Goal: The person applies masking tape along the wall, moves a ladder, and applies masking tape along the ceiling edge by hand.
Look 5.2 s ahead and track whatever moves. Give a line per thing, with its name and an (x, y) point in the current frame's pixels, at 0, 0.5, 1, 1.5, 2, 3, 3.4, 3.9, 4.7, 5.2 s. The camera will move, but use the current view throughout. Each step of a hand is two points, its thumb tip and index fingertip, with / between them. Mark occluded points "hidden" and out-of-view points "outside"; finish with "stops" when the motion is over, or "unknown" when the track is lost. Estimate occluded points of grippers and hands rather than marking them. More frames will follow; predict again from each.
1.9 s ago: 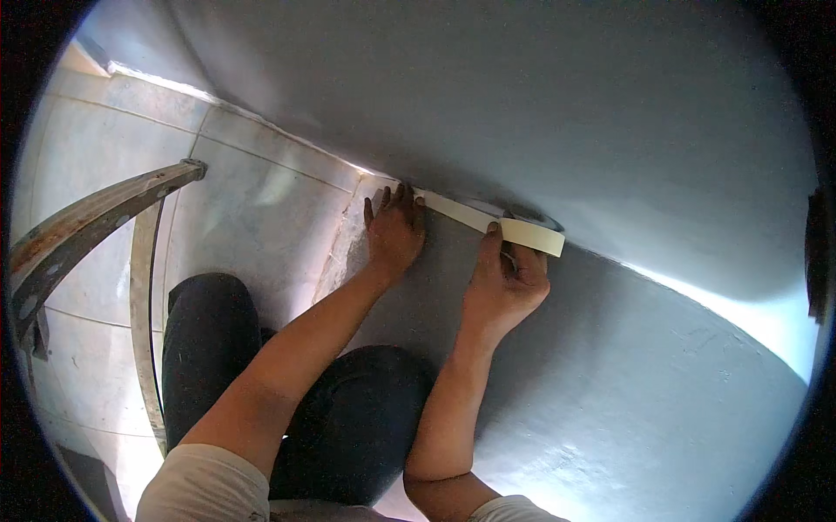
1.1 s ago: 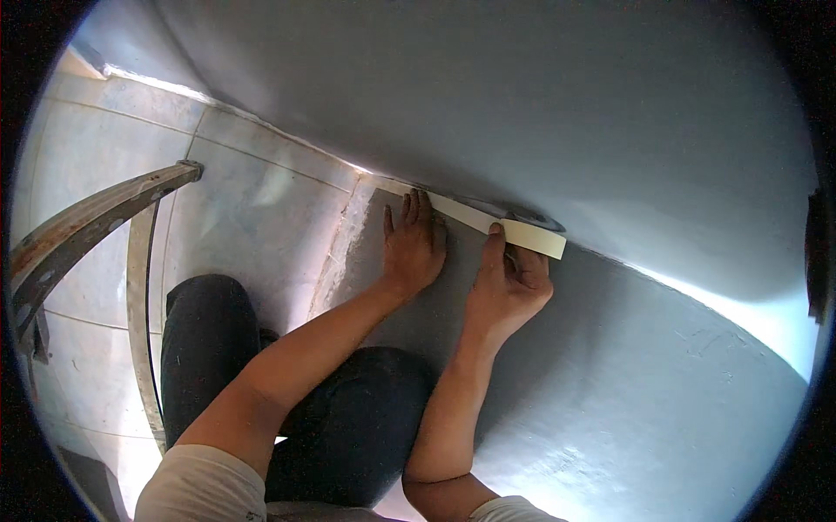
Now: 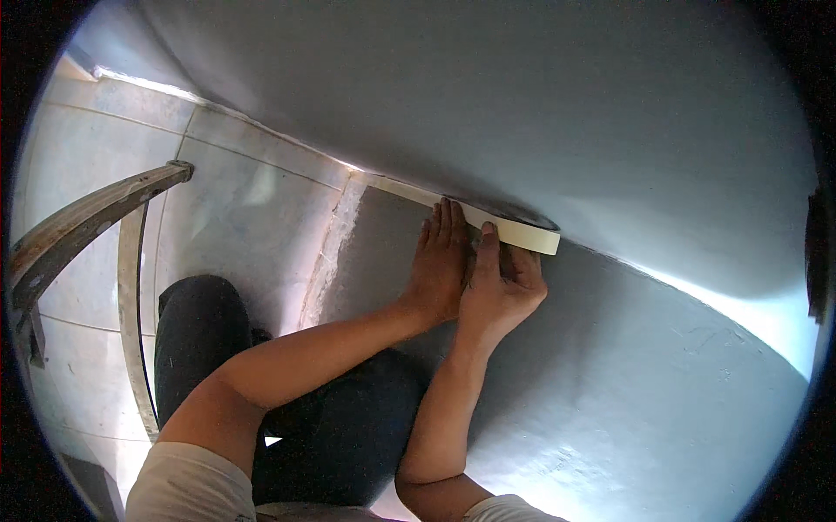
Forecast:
roll of cream masking tape: (526, 236) (523, 235) (515, 226) (522, 233) (544, 252) (564, 258) stops
right hand: (496, 231)/(498, 227) (490, 232)/(493, 228) (497, 226)/(498, 217) (553, 261)/(535, 234) (554, 272)/(544, 246) (546, 256)/(539, 242) (547, 258)/(538, 249) (560, 259)/(548, 248) stops

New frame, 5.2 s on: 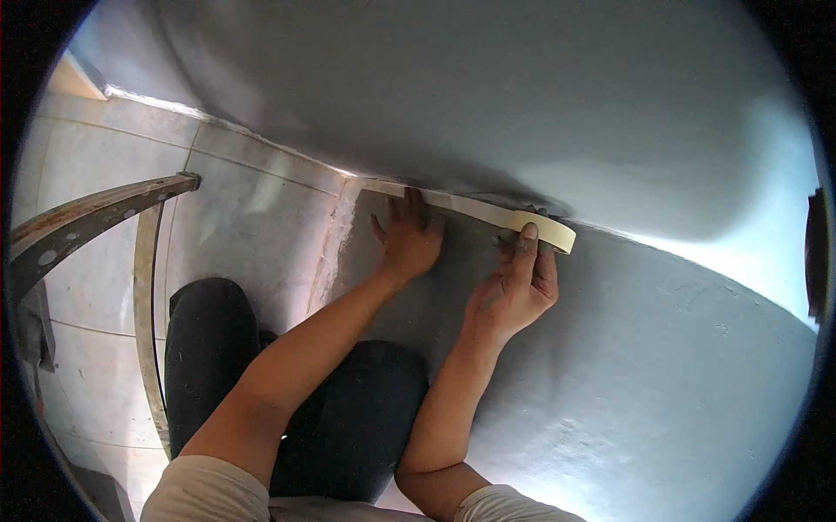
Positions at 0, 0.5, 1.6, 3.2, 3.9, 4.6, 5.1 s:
roll of cream masking tape: (542, 230) (539, 228) (544, 230) (558, 224) (563, 224) stops
left hand: (438, 218)/(410, 192) (482, 236)/(454, 197) (472, 255)/(458, 207) (487, 261)/(464, 201) (476, 270)/(460, 213) (477, 263)/(459, 207) (485, 266)/(470, 207)
right hand: (533, 230)/(525, 225) (524, 228)/(518, 223) (525, 230)/(525, 221) (534, 224)/(538, 218) (536, 224)/(541, 217) (540, 227)/(545, 221) (534, 229)/(541, 224)

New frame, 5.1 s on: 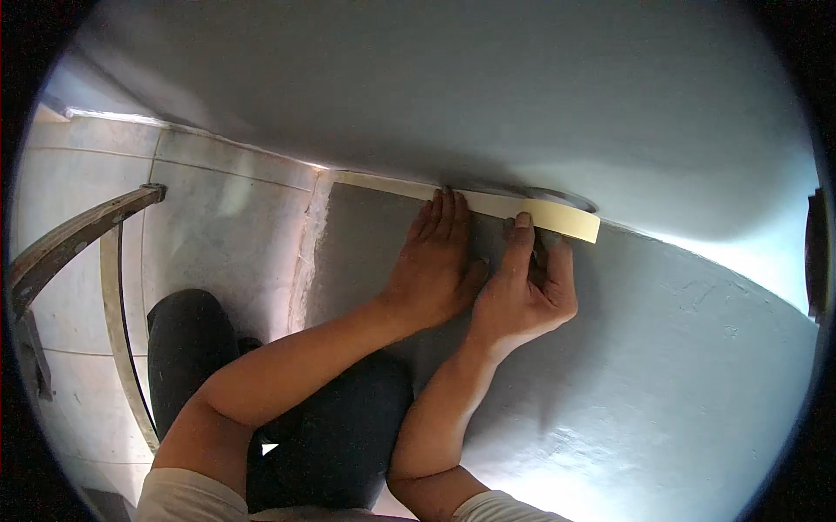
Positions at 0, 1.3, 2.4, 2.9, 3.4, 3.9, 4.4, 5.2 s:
roll of cream masking tape: (563, 218) (555, 219) (594, 230) (616, 238) (619, 240) (621, 243) (618, 246) (616, 253)
left hand: (473, 262)/(454, 197) (479, 275)/(489, 214) (475, 274)/(482, 205) (499, 277)/(489, 208) (497, 271)/(474, 205) (498, 267)/(476, 206) (513, 271)/(500, 209) (513, 279)/(518, 218)
right hand: (525, 222)/(532, 216) (521, 213)/(525, 205) (622, 250)/(605, 237) (624, 245)/(607, 234) (626, 247)/(609, 239) (602, 240)/(590, 234) (596, 242)/(585, 238) (597, 252)/(586, 248)

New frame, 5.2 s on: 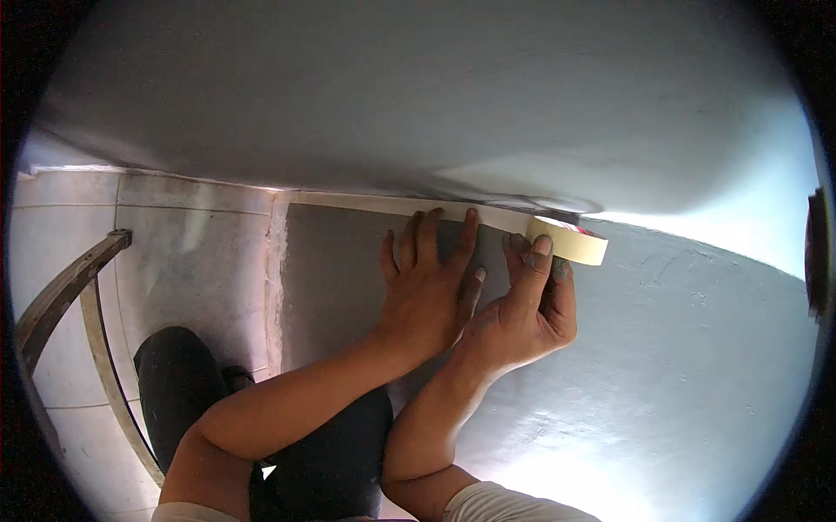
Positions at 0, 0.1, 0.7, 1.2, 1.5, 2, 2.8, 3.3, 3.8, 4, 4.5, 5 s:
roll of cream masking tape: (568, 240) (568, 241) (555, 233) (560, 231) (565, 236) (561, 230) (545, 214) (525, 196) (509, 177) (508, 172) (513, 168) (494, 161)
left hand: (474, 275)/(470, 216) (476, 275)/(471, 217) (467, 272)/(468, 215) (465, 279)/(476, 220) (470, 279)/(480, 217) (484, 273)/(493, 222) (519, 195)/(508, 215) (519, 185)/(500, 186) (535, 163)/(479, 160) (536, 159)/(480, 159) (555, 155)/(485, 159) (532, 148)/(464, 156)
right hand: (548, 242)/(537, 239) (550, 241)/(537, 239) (522, 235)/(523, 229) (521, 232)/(526, 227) (530, 230)/(523, 232) (534, 232)/(526, 227) (504, 267)/(524, 251) (360, 441)/(390, 423) (320, 472)/(335, 455) (320, 468)/(336, 452) (319, 468)/(333, 448) (322, 463)/(335, 441)

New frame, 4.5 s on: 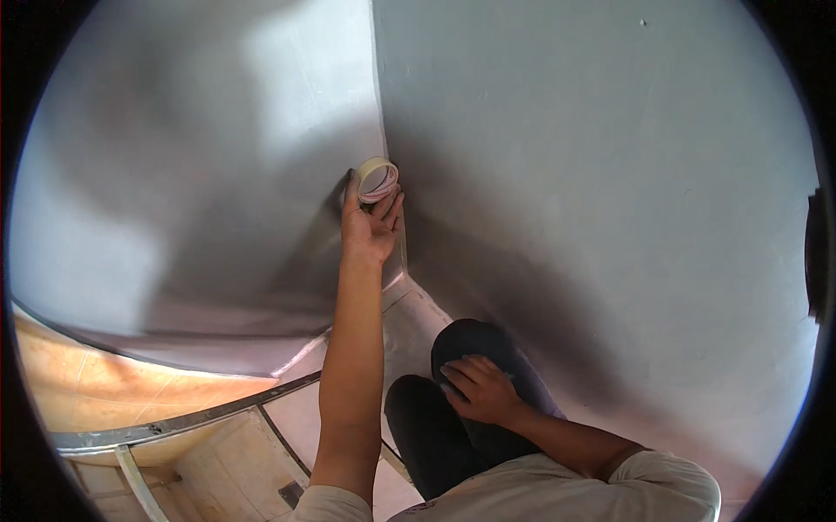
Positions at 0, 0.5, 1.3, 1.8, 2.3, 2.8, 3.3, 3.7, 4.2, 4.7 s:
roll of cream masking tape: (375, 180) (366, 192) (365, 196) (365, 197) (381, 189) (385, 190) (386, 184) (382, 182) (376, 183) (376, 187)
left hand: (352, 174)/(380, 184) (341, 191)/(374, 196) (340, 200)/(371, 202) (338, 206)/(372, 200) (352, 202)/(381, 191) (357, 202)/(383, 190) (357, 196)/(382, 191) (356, 191)/(385, 190) (355, 190)/(379, 185) (381, 193)/(392, 180)
right hand: (449, 388)/(445, 368) (449, 384)/(448, 364) (454, 379)/(450, 359) (451, 380)/(447, 360) (449, 384)/(446, 363) (445, 377)/(445, 359) (436, 358)/(439, 339) (433, 347)/(438, 328) (432, 332)/(438, 314) (436, 330)/(445, 313)

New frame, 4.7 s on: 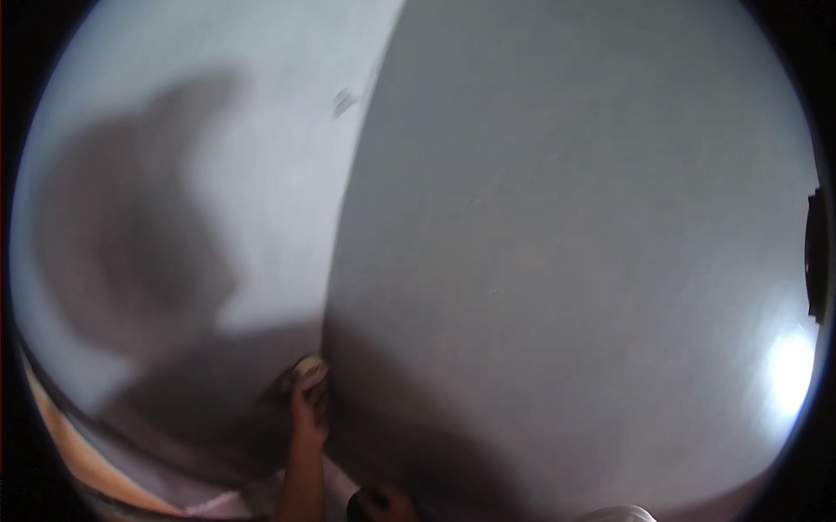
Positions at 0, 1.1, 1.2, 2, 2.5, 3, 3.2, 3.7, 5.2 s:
roll of cream masking tape: (310, 372) (313, 368) (313, 367) (325, 360) stops
left hand: (314, 377)/(321, 368) (342, 417)/(331, 403) (345, 417)/(331, 406) (365, 397)/(338, 388) (377, 393)/(343, 382) (369, 388)/(341, 381) (366, 387)/(338, 381) unknown
right hand: (359, 488)/(366, 475) (310, 366)/(311, 366) (312, 366)/(312, 364) (335, 354)/(328, 350) (325, 357)/(320, 355) (328, 358)/(321, 357) (331, 356)/(324, 355) (317, 361)/(321, 356) (323, 361)/(324, 356)

